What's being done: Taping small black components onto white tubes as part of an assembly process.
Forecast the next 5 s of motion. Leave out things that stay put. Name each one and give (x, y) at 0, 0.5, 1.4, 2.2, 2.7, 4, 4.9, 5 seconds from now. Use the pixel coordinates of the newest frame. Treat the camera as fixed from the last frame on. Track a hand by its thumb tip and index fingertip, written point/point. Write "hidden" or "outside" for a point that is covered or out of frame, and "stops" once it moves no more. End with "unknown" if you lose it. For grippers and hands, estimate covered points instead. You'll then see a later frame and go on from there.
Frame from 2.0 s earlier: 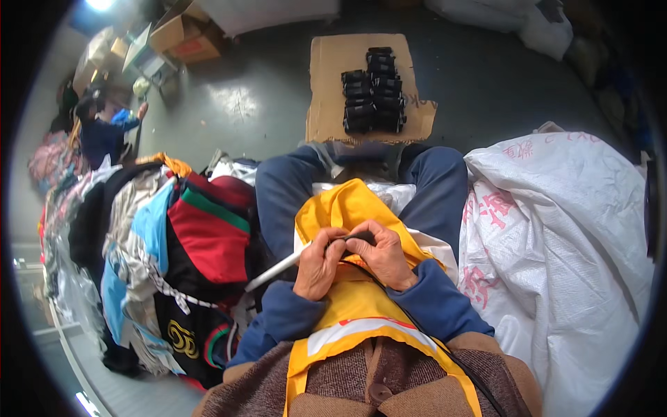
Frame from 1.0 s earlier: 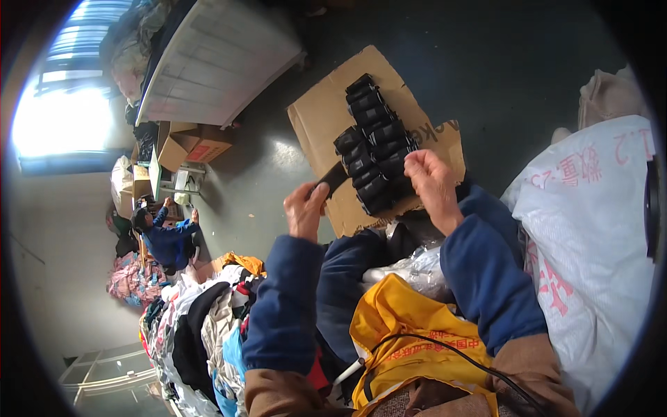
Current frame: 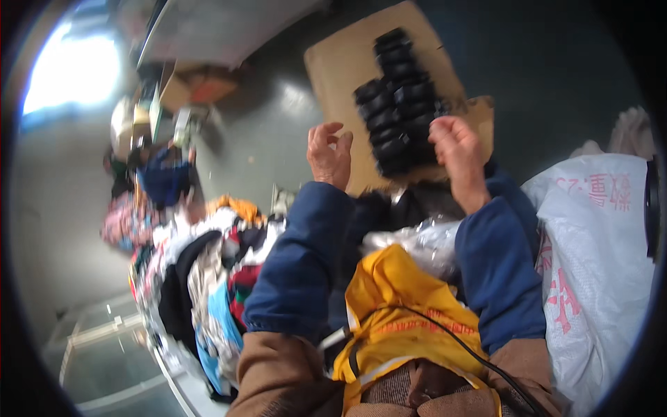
white plastic tube: (331, 340) (339, 334) (344, 358) (347, 343) (331, 351) (393, 356) (390, 339) (391, 337)
black fabric strip: (354, 361) (354, 361) (370, 325) (381, 340) (383, 346) (416, 327) (410, 334) (411, 334)
left hand: (347, 136)/(338, 127) (342, 337)/(335, 330) (357, 359)/(355, 355) (369, 353)/(368, 340) (369, 363)/(359, 358) (384, 359)/(388, 319) (388, 341)/(388, 329) (391, 341)/(388, 328)
right hand: (434, 124)/(431, 125) (388, 308)/(383, 292) (362, 347)/(355, 333) (377, 357)/(378, 348) (375, 365)/(394, 367) (410, 317)/(418, 302) (406, 328)/(408, 300) (406, 326)/(408, 299)

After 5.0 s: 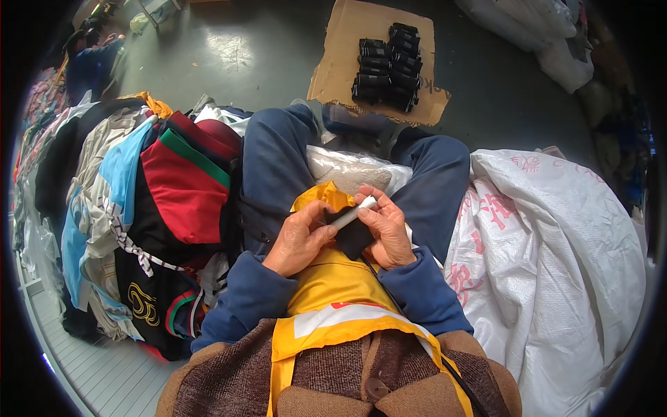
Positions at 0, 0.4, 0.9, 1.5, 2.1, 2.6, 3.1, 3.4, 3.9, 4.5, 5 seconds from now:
white plastic tube: (347, 218) (341, 209) (343, 215) (345, 211) (343, 217) (347, 219) (329, 225) (325, 225) (314, 185) (301, 189) (288, 207)
black fabric strip: (351, 234) (346, 230) (350, 229) (352, 233) (352, 229) (354, 240) (350, 236) (350, 234) (351, 210) (350, 211) (343, 218)
left hand: (340, 228)/(336, 215) (334, 221)/(328, 205) (333, 228)/(331, 218) (331, 226)/(335, 218) (343, 226)/(339, 213) (343, 229)/(355, 204) (328, 231)/(325, 220) (325, 230)/(320, 223) (329, 200)/(323, 195) (335, 210)/(334, 195) (333, 214)/(332, 207)
right hand: (362, 209)/(363, 187) (348, 217)/(342, 209) (354, 214)/(353, 196) (346, 209)/(355, 189) (356, 208)/(357, 198) (350, 212)/(345, 205) (353, 211)/(352, 207) (354, 208)/(354, 207) (357, 202)/(367, 195) (358, 206)/(364, 198) (348, 218)/(353, 207)

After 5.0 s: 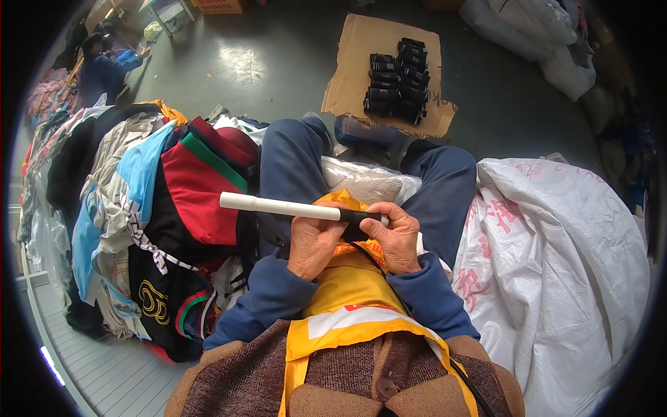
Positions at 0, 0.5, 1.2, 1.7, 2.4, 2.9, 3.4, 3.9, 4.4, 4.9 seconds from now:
white plastic tube: (304, 211) (305, 212) (314, 177) (399, 207) (345, 181) (325, 180) (314, 176) (328, 179) (336, 176) (336, 193)
black fabric strip: (356, 222) (352, 226) (374, 191) (475, 242) (394, 200) (372, 197) (365, 190) (366, 197) (380, 195) (381, 201)
left hand: (347, 219)/(346, 212) (340, 222)/(341, 208) (364, 193)/(362, 179) (458, 257)/(457, 196) (381, 193)/(369, 172) (346, 180)/(343, 168) (351, 189)/(350, 167) (359, 190)/(360, 177) (373, 198)/(371, 179) (366, 199)/(362, 179)
right hand: (361, 221)/(366, 211) (356, 228)/(366, 215) (375, 197)/(370, 179) (466, 246)/(478, 217) (403, 192)/(410, 176) (395, 187)/(391, 179) (386, 185)/(386, 175) (377, 202)/(392, 183) (395, 193)/(392, 180) (396, 191)/(395, 183)

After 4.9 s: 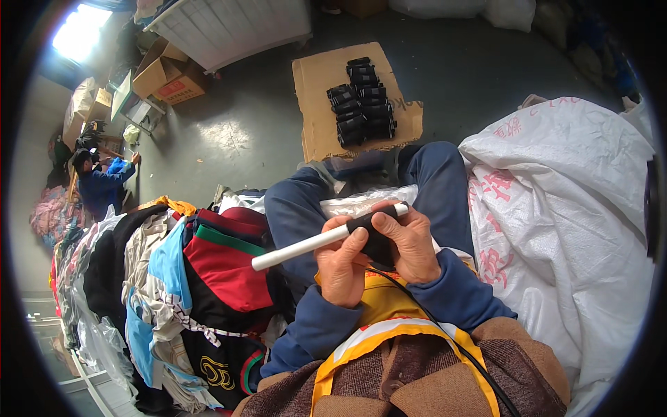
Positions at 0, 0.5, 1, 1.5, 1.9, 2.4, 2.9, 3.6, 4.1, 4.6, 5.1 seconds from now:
white plastic tube: (330, 237) (332, 226) (326, 228) (328, 230) (331, 233) (324, 233) (336, 247) (320, 232) (310, 227) (332, 226) (331, 230)
black fabric strip: (371, 228) (373, 224) (371, 222) (369, 222) (378, 224) (369, 223) (396, 241) (366, 229) (356, 225) (368, 228) (372, 221)
left hand: (358, 232)/(349, 216) (335, 225)/(324, 216) (358, 233)/(340, 210) (365, 232)/(349, 208) (375, 233)/(359, 208) (365, 230)/(352, 208) (379, 255)/(370, 219) (349, 229)/(344, 212) (337, 222)/(332, 207) (352, 223)/(350, 208) (362, 228)/(355, 209)
right hand: (379, 216)/(377, 208) (382, 210)/(382, 203) (384, 217)/(384, 185) (379, 225)/(381, 190) (391, 217)/(391, 196) (394, 224)/(382, 192) (424, 255)/(440, 205) (410, 204)/(414, 194) (408, 210)/(425, 194) (376, 230)/(382, 208) (383, 218)/(380, 200)

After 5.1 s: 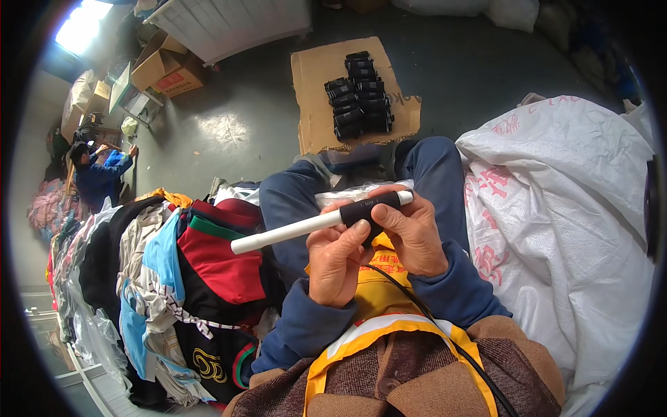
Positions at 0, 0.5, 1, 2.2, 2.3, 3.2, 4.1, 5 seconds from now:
white plastic tube: (324, 221) (325, 218) (327, 217) (322, 223) (323, 231) (325, 218) (324, 222) (301, 216)
black fabric strip: (366, 213) (365, 211) (367, 213) (366, 212) (367, 214) (370, 211) (367, 214) (348, 215)
left hand: (356, 220)/(349, 200) (353, 217)/(346, 198) (360, 216)/(355, 200) (364, 221)/(349, 202) (361, 224)/(342, 206) (364, 221)/(357, 205) (359, 219)/(349, 201) (331, 212)/(323, 198)
right hand: (377, 209)/(375, 192) (373, 211)/(383, 181) (374, 211)/(378, 193) (380, 208)/(380, 192) (380, 208)/(379, 195) (381, 208)/(383, 190) (379, 210)/(377, 191) (401, 196)/(406, 180)

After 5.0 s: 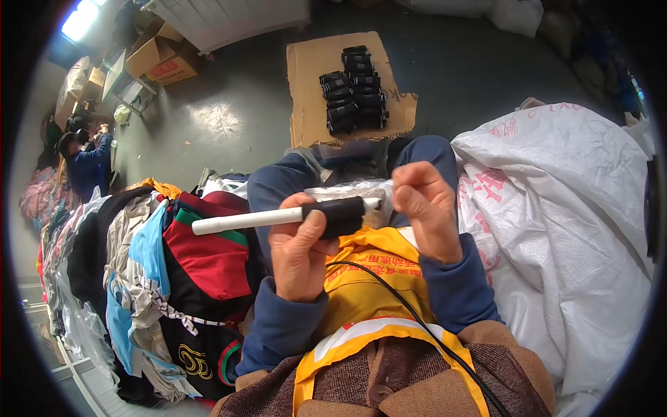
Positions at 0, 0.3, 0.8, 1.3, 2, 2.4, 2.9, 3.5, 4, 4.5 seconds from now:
white plastic tube: (287, 216) (293, 215) (306, 228) (304, 219) (300, 223) (309, 225) (310, 229) (316, 235) (316, 223) (318, 210)
black fabric strip: (336, 216) (343, 216) (356, 223) (348, 224) (352, 220) (362, 222) (362, 217) (368, 225) stops
left hand: (318, 212)/(309, 197) (327, 214)/(321, 201) (327, 219)/(327, 214) (336, 221)/(333, 201) (343, 221)/(337, 205) (356, 228)/(346, 206) (353, 223)/(340, 206) (353, 228)/(332, 220) (361, 229)/(347, 210) (354, 226)/(351, 210)
right hand: (391, 198)/(397, 182) (393, 188)/(397, 186) (354, 225)/(356, 205) (355, 233)/(359, 211) (360, 222)/(363, 202) (370, 213)/(369, 204) (380, 207)/(381, 188) (379, 212)/(380, 205) (376, 215)/(382, 202) (376, 218)/(388, 199)

